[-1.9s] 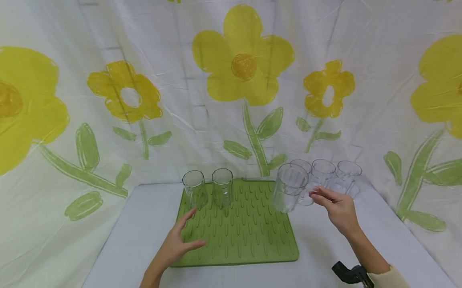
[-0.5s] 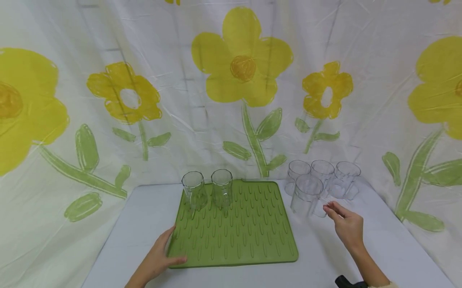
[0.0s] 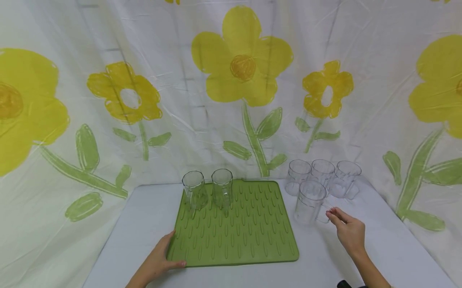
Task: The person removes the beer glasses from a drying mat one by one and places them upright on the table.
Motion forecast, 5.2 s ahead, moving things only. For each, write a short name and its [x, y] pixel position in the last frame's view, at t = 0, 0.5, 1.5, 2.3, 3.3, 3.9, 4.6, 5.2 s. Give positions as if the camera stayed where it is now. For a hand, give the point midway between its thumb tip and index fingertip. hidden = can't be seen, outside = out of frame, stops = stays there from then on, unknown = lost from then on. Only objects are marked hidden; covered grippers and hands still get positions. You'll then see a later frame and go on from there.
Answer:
right hand: [328, 211] [330, 214] [327, 217] [327, 202] [261, 192] [234, 196] [220, 201] [223, 201]

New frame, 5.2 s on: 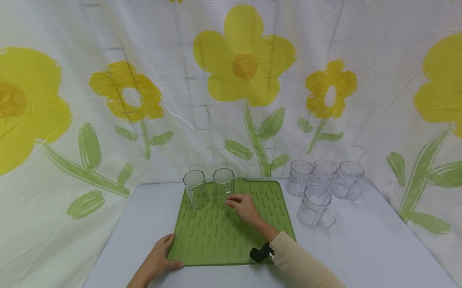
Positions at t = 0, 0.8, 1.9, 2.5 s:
right hand: [223, 201] [234, 199] [239, 195] [243, 193]

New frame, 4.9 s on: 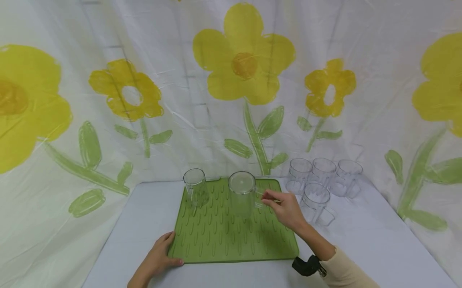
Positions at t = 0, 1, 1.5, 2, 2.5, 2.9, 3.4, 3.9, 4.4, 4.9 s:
clear glass beer mug: [242, 194] [248, 199] [249, 198] [249, 198] [249, 195] [246, 194] [244, 199] [242, 199] [241, 201] [240, 203]
left hand: [176, 247] [176, 247] [176, 248] [175, 248] [176, 237] [187, 225] [210, 217] [212, 198] [221, 197] [229, 199]
right hand: [258, 199] [265, 203] [267, 202] [267, 203] [268, 203] [266, 202] [265, 204] [263, 206] [263, 208] [262, 210]

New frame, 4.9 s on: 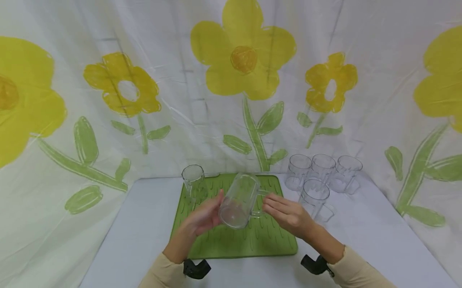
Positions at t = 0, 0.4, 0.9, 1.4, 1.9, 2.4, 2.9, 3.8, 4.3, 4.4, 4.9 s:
clear glass beer mug: [239, 201] [238, 203] [238, 206] [236, 206] [236, 205] [237, 205] [239, 210] [245, 215] stops
left hand: [228, 196] [228, 196] [232, 200] [231, 200] [229, 203] [233, 205] [235, 208] [240, 218] stops
right hand: [262, 207] [260, 211] [259, 213] [259, 213] [255, 218] [257, 212] [262, 201] [262, 199] [264, 204] stops

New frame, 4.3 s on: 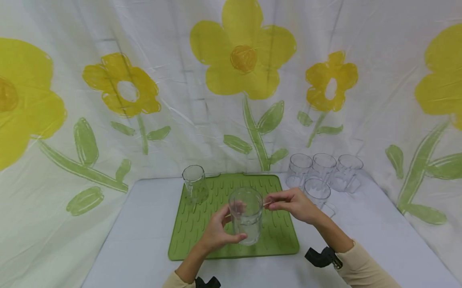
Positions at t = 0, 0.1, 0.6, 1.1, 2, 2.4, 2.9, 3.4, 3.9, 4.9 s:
clear glass beer mug: [246, 216] [246, 216] [247, 216] [248, 213] [264, 195] [272, 188] [281, 181] [289, 174] [299, 168] [320, 165]
left hand: [242, 220] [242, 220] [243, 220] [242, 217] [227, 217] [213, 218] [202, 221] [194, 224] [187, 229] [178, 241]
right hand: [265, 204] [265, 204] [267, 204] [269, 202] [287, 190] [294, 187] [303, 183] [311, 177] [322, 174] [343, 171]

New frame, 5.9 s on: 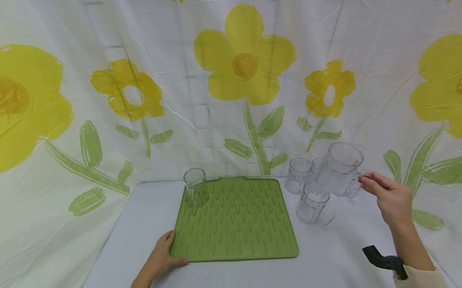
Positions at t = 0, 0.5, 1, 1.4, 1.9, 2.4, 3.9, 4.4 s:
clear glass beer mug: [339, 169] [351, 172] [355, 180] [351, 193] [341, 202] [336, 203] stops
right hand: [362, 176] [373, 181] [379, 189] [371, 202] [356, 210] [349, 214] [242, 187] [204, 196]

